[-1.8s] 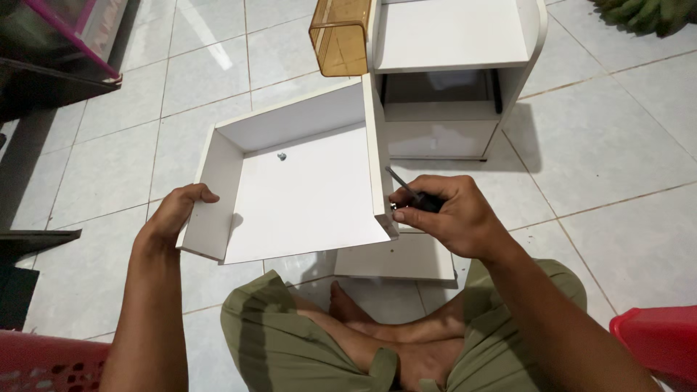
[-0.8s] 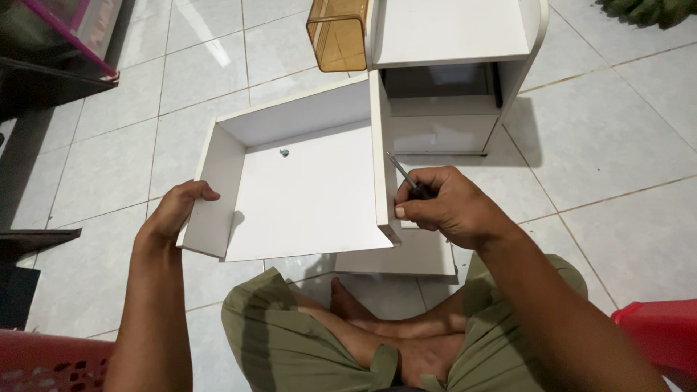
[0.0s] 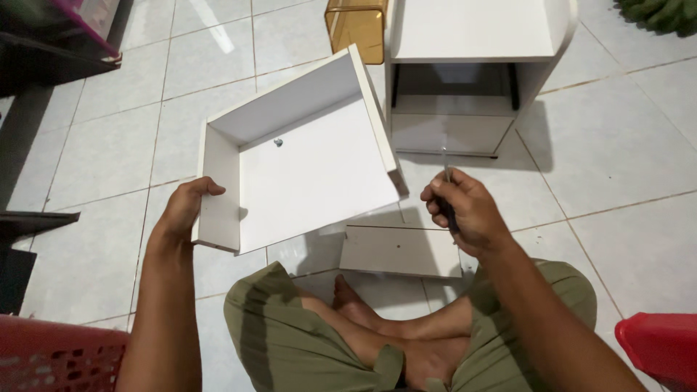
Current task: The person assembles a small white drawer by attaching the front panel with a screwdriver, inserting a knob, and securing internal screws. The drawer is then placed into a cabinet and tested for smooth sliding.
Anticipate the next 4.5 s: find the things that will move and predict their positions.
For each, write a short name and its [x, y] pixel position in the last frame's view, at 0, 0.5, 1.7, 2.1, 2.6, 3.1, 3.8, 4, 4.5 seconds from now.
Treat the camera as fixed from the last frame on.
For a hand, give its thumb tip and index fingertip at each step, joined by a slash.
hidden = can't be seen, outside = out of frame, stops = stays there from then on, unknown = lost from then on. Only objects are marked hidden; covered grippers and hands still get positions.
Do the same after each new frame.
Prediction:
white drawer box: [300, 161] [294, 172] [286, 181] [284, 171] [288, 160] [288, 155] [293, 134] [292, 133] [288, 128]
small black-handled screwdriver: [448, 196] [363, 212] [348, 170] [361, 158] [267, 188] [328, 144] [414, 188] [416, 199] [418, 197]
small metal cam lock: [278, 143] [278, 143] [278, 143] [278, 143] [280, 146] [283, 150] [362, 178] [367, 182] [374, 183]
left hand: [217, 188]/[226, 191] [241, 213]/[243, 206] [197, 206]/[234, 206] [225, 215]/[244, 204] [235, 211]/[251, 200] [236, 206]/[249, 196] [232, 178]/[251, 180] [230, 176]/[251, 178] [228, 171]/[252, 175]
right hand: [435, 182]/[434, 188] [349, 189]/[345, 190] [332, 163]/[325, 149] [351, 130]/[351, 144] [265, 195]/[252, 187] [306, 172]/[305, 163] [373, 200]/[376, 186] [377, 202]/[379, 189] [382, 198]/[387, 189]

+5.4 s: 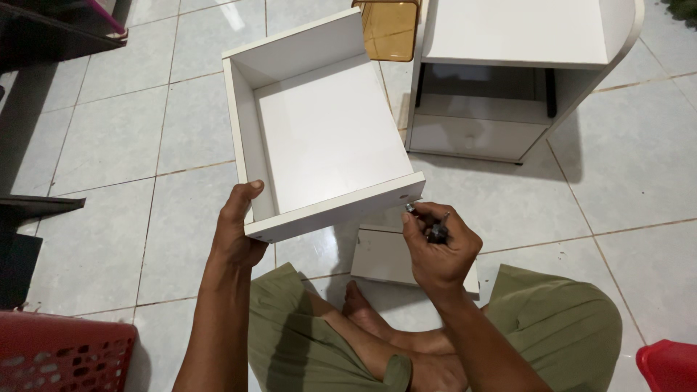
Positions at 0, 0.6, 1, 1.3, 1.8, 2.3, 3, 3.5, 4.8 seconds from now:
white drawer box: [318, 133] [323, 133] [322, 133] [321, 126] [323, 117] [333, 115] [339, 126] [322, 114] [250, 147]
small black-handled screwdriver: [438, 230] [439, 222] [436, 212] [444, 193] [446, 191] [464, 181] [439, 213] [383, 232] [451, 214]
small metal cam lock: [409, 207] [413, 198] [410, 197] [413, 185] [417, 179] hidden hidden hidden hidden
left hand: [254, 182]/[277, 184] [260, 183]/[280, 182] [262, 181]/[280, 181] [258, 173]/[276, 172] [256, 163]/[270, 165] [259, 164]/[281, 164] [242, 159]/[276, 160] [184, 218]/[247, 175] [172, 194]/[184, 177]
right hand: [407, 212]/[417, 206] [411, 202]/[420, 197] [411, 198]/[416, 198] [413, 187]/[423, 184] [417, 183]/[426, 175] [424, 178]/[447, 175] [408, 206]/[413, 196] [354, 220]/[360, 206] [444, 220]/[455, 208]

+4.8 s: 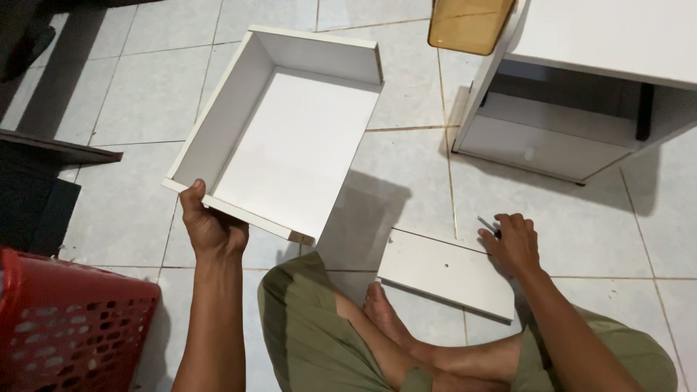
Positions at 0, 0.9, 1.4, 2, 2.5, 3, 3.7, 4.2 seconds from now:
white drawer box: [285, 136] [282, 144] [284, 145] [291, 148] [300, 152] [313, 152] [338, 154] [343, 148]
white drawer front panel with knob: [446, 272] [446, 272] [451, 266] [498, 279] [496, 288] [506, 299] [538, 325] [565, 320]
left hand: [199, 182]/[213, 162] [186, 185]/[205, 165] [184, 186]/[204, 163] [189, 189]/[209, 166] [192, 193]/[208, 168] [204, 188]/[229, 167] [223, 183]/[248, 165] [231, 174]/[254, 162]
right hand: [483, 233]/[498, 222] [445, 293]/[462, 287] [463, 275]/[459, 277] [535, 277]/[516, 256] [550, 266]/[514, 247] [579, 259]/[533, 236] [592, 261]/[549, 234] [602, 258]/[533, 219]

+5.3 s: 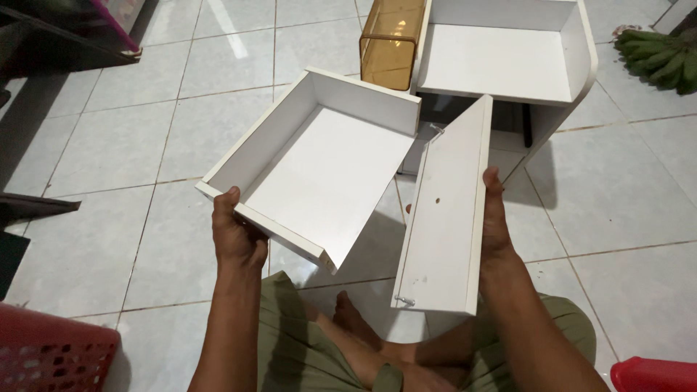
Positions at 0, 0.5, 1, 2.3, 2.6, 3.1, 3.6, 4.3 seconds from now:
white drawer box: [316, 169] [317, 169] [317, 171] [331, 172] [335, 173] [346, 179] [348, 181] [341, 193]
white drawer front panel with knob: [444, 209] [431, 204] [426, 199] [414, 192] [417, 191] [430, 197] [436, 201] [421, 202]
left hand: [232, 192]/[245, 174] [232, 191]/[249, 177] [235, 191]/[251, 181] [259, 194]/[253, 186] [268, 197]/[251, 194] [294, 211]/[263, 209] [298, 212]/[265, 210] [295, 225]/[261, 229]
right hand: [495, 164]/[431, 160] [471, 158]/[420, 160] [465, 152]/[415, 164] [442, 149]/[408, 154] [450, 148]/[410, 146] [456, 159]/[426, 153] [470, 165]/[432, 160] [439, 190]/[407, 181]

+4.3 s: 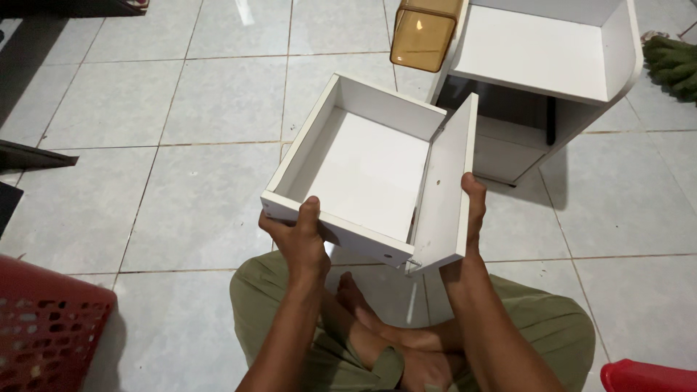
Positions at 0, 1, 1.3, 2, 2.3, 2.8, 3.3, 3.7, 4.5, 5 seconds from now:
white drawer box: [359, 172] [350, 176] [360, 162] [356, 198] [363, 212] [362, 232] [349, 275] [345, 295] [352, 290] [338, 273]
white drawer front panel with knob: [443, 187] [430, 183] [446, 179] [439, 198] [453, 219] [448, 247] [427, 288] [427, 305] [426, 309] [401, 263]
left hand: [312, 200]/[274, 202] [304, 216]/[264, 214] [318, 235]/[280, 220] [292, 236]/[285, 156] [298, 257]/[294, 170] [292, 276]/[294, 194] [283, 304]/[287, 235] [307, 261]/[262, 185] [367, 236]/[403, 213] [330, 190]/[359, 171]
right hand: [465, 176]/[430, 165] [442, 172]/[415, 169] [463, 197]/[439, 185] [471, 204]/[437, 174] [484, 156]/[434, 163] [459, 181]/[436, 170] [432, 204]/[408, 202] [438, 215]/[410, 211] [444, 228]/[404, 221] [413, 262]/[377, 262]

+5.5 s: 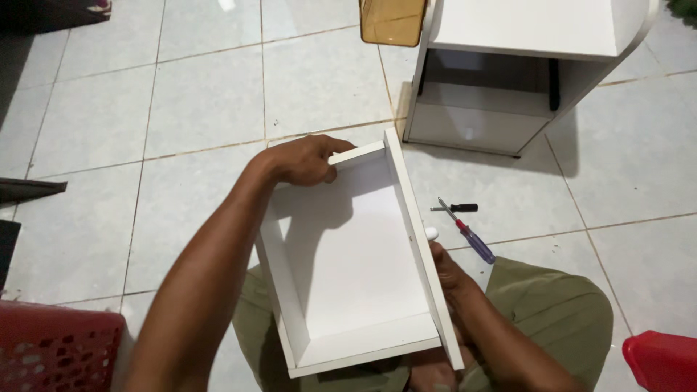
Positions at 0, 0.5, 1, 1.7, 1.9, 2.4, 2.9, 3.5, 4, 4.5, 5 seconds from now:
white drawer box: [348, 259] [370, 197] [358, 155] [345, 171] [342, 177] [337, 190] [376, 260] [376, 262] [359, 263] [368, 265] [373, 261]
white drawer front panel with knob: [420, 245] [448, 188] [434, 142] [408, 153] [400, 153] [386, 164] [377, 181] [372, 183] [359, 188] stops
left hand: [323, 180]/[352, 155] [370, 102]/[355, 34] [302, 162]/[272, 122] [308, 172]/[278, 145] [316, 177]/[292, 154] [329, 189]/[315, 175] [362, 200]/[367, 206] [364, 194]/[372, 190] [294, 187]/[313, 194] [349, 245]/[330, 250] [359, 241]/[357, 250]
right hand: [419, 249]/[403, 246] [442, 190]/[415, 187] [441, 145]/[407, 145] [420, 158]/[393, 148] [409, 156]/[397, 144] [393, 163]/[400, 155] [374, 179]/[404, 174] [370, 184]/[403, 182] [356, 189]/[397, 186] [365, 177]/[405, 161] [367, 138]/[381, 124]

